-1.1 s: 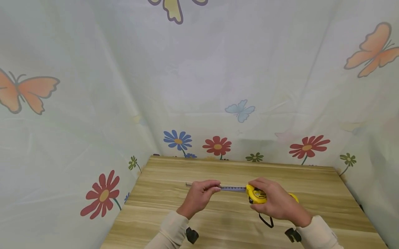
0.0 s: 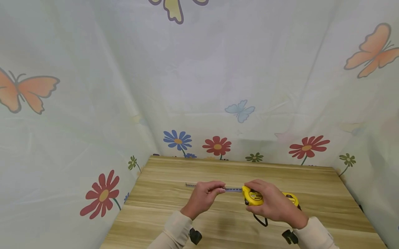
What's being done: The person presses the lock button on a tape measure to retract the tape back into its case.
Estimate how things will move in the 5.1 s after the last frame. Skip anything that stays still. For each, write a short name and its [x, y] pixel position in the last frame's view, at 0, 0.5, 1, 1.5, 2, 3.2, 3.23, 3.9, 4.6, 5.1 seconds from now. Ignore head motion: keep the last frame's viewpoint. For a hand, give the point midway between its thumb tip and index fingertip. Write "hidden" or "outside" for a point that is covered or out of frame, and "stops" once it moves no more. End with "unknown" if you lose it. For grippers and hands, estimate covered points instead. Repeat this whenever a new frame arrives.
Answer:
yellow tape measure: [253, 196] [251, 197] [249, 198] [247, 198] [245, 197] [219, 222] [218, 222] [211, 222] stops
left hand: [222, 186] [224, 187] [227, 188] [231, 188] [234, 191] [212, 216] [212, 217] [206, 219] [193, 190] [190, 183]
right hand: [238, 195] [237, 196] [234, 196] [232, 197] [230, 195] [211, 222] [211, 222] [205, 221] [226, 198] [251, 192]

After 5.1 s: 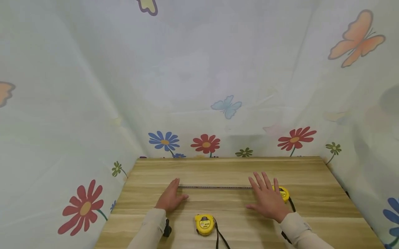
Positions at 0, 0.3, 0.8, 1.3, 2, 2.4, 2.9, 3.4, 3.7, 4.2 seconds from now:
yellow tape measure: [282, 194] [280, 193] [277, 193] [276, 192] [283, 179] [284, 173] stops
left hand: [180, 185] [177, 184] [175, 184] [174, 185] [167, 176] [162, 170] stops
right hand: [242, 189] [258, 189] [266, 191] [266, 191] [271, 184] [272, 182] [271, 171] stops

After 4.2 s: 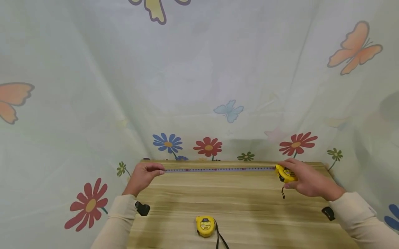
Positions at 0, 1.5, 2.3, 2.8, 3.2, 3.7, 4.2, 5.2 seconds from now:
left hand: [162, 169] [165, 169] [169, 169] [169, 169] [170, 169] [171, 169] [173, 169] [175, 170]

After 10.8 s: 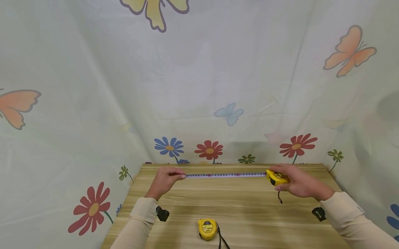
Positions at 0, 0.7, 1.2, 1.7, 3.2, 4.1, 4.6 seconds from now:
left hand: [183, 173] [185, 174] [185, 174] [186, 175] [189, 175] stops

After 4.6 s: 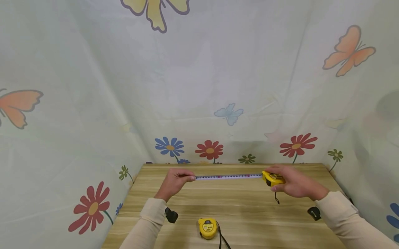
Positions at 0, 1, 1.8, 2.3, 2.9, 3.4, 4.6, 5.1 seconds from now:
left hand: [192, 176] [194, 176] [196, 177] [197, 177] [198, 177] [199, 177] [202, 178] [204, 179]

